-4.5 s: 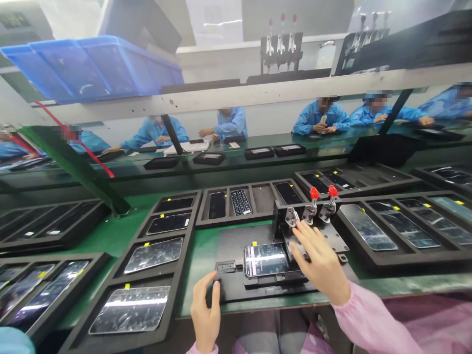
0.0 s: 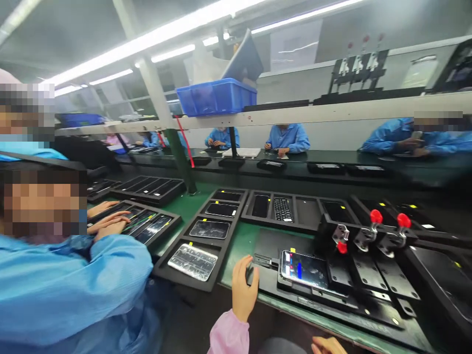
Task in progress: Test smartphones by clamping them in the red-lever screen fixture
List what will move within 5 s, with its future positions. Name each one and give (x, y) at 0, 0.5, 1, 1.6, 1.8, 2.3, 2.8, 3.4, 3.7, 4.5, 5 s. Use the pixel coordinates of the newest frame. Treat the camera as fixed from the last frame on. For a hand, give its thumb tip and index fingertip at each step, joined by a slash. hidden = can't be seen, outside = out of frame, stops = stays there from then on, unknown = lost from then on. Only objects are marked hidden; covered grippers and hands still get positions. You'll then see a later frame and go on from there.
smartphone with yellow sticker: (307, 270) (307, 270) (307, 270) (307, 270) (307, 270) (307, 270) (309, 268) (340, 277) (344, 278) (332, 276) (329, 276)
black sliding phone cradle: (310, 289) (310, 289) (310, 289) (310, 289) (310, 289) (310, 289) (311, 287) (343, 297) (348, 297) (333, 295) (330, 296)
red-handled toggle clamp lever: (342, 246) (342, 246) (342, 246) (341, 245) (342, 245) (351, 213) stops
left hand: (255, 269)/(253, 258) (258, 267)/(260, 264) (257, 268)/(259, 266) (257, 268)/(258, 267) (257, 267)/(258, 267) (259, 268)/(259, 267) (273, 255)/(273, 265) (288, 260)/(287, 267) (290, 262)/(290, 265) (282, 264)/(285, 255) (274, 272)/(275, 264)

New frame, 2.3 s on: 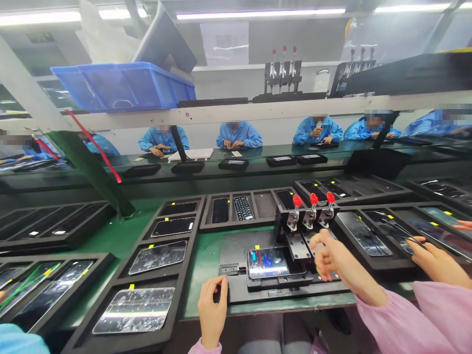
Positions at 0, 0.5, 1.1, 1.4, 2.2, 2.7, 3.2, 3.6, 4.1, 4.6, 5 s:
smartphone with yellow sticker: (270, 263) (273, 262) (298, 260) (301, 261) (293, 261) stops
black sliding phone cradle: (276, 280) (278, 280) (303, 277) (307, 277) (296, 278) stops
red-handled toggle clamp lever: (313, 200) (313, 200) (313, 200) (313, 200) (313, 200) (313, 201) (312, 227) stops
left hand: (226, 283)/(227, 281) (240, 261)/(241, 272) (254, 261)/(255, 268) (256, 263)/(257, 266) (250, 268)/(251, 257) (242, 280)/(242, 271) (245, 289)/(245, 279) (274, 273)/(272, 252) (238, 274)/(231, 257) (232, 279)/(227, 268) (232, 280)/(228, 269)
right hand: (322, 230)/(314, 251) (351, 243)/(352, 268) (351, 252)/(353, 276) (356, 252)/(355, 274) (356, 254)/(353, 274) (313, 199)/(315, 210) (309, 246)/(307, 229) (329, 261)/(327, 239) (360, 312)/(351, 317) (330, 308)/(325, 319) (331, 307)/(326, 320)

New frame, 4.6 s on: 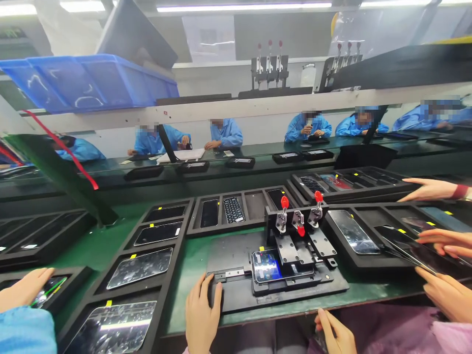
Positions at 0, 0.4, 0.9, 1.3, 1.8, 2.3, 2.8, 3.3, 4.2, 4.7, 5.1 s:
red-handled toggle clamp lever: (319, 198) (319, 198) (319, 198) (319, 198) (319, 198) (319, 198) (319, 198) (319, 198) (319, 198) (324, 213) (319, 227)
right hand: (320, 314)/(316, 324) (321, 312)/(317, 325) (321, 312)/(319, 329) (320, 311)/(319, 330) (321, 307)/(320, 327) (307, 243)/(301, 247) (323, 242)/(321, 249) (358, 276)/(362, 296) (364, 247)/(357, 257) (336, 227)/(323, 218) (315, 251)/(318, 226)

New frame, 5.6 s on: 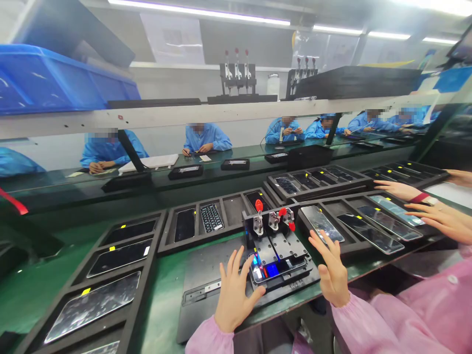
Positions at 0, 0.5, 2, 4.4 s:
smartphone with yellow sticker: (277, 267) (277, 267) (277, 267) (209, 286)
black sliding phone cradle: (282, 281) (282, 281) (282, 281) (210, 308)
red-handled toggle clamp lever: (282, 211) (283, 212) (275, 202) (275, 202)
left hand: (262, 283)/(254, 255) (232, 289)/(225, 266) (221, 296)/(220, 284) (171, 305)/(176, 287)
right hand: (319, 264)/(310, 239) (286, 220)/(285, 221) (316, 272)/(327, 289) unknown

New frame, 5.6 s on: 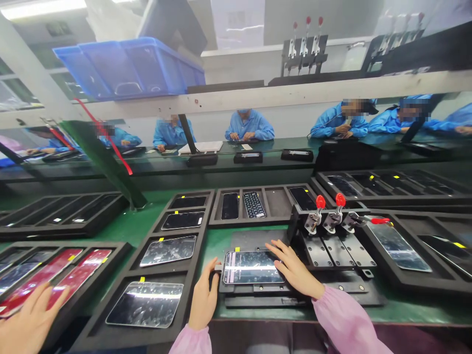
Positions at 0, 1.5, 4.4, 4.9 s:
right hand: (277, 261)/(268, 245) (246, 292)/(234, 247) unknown

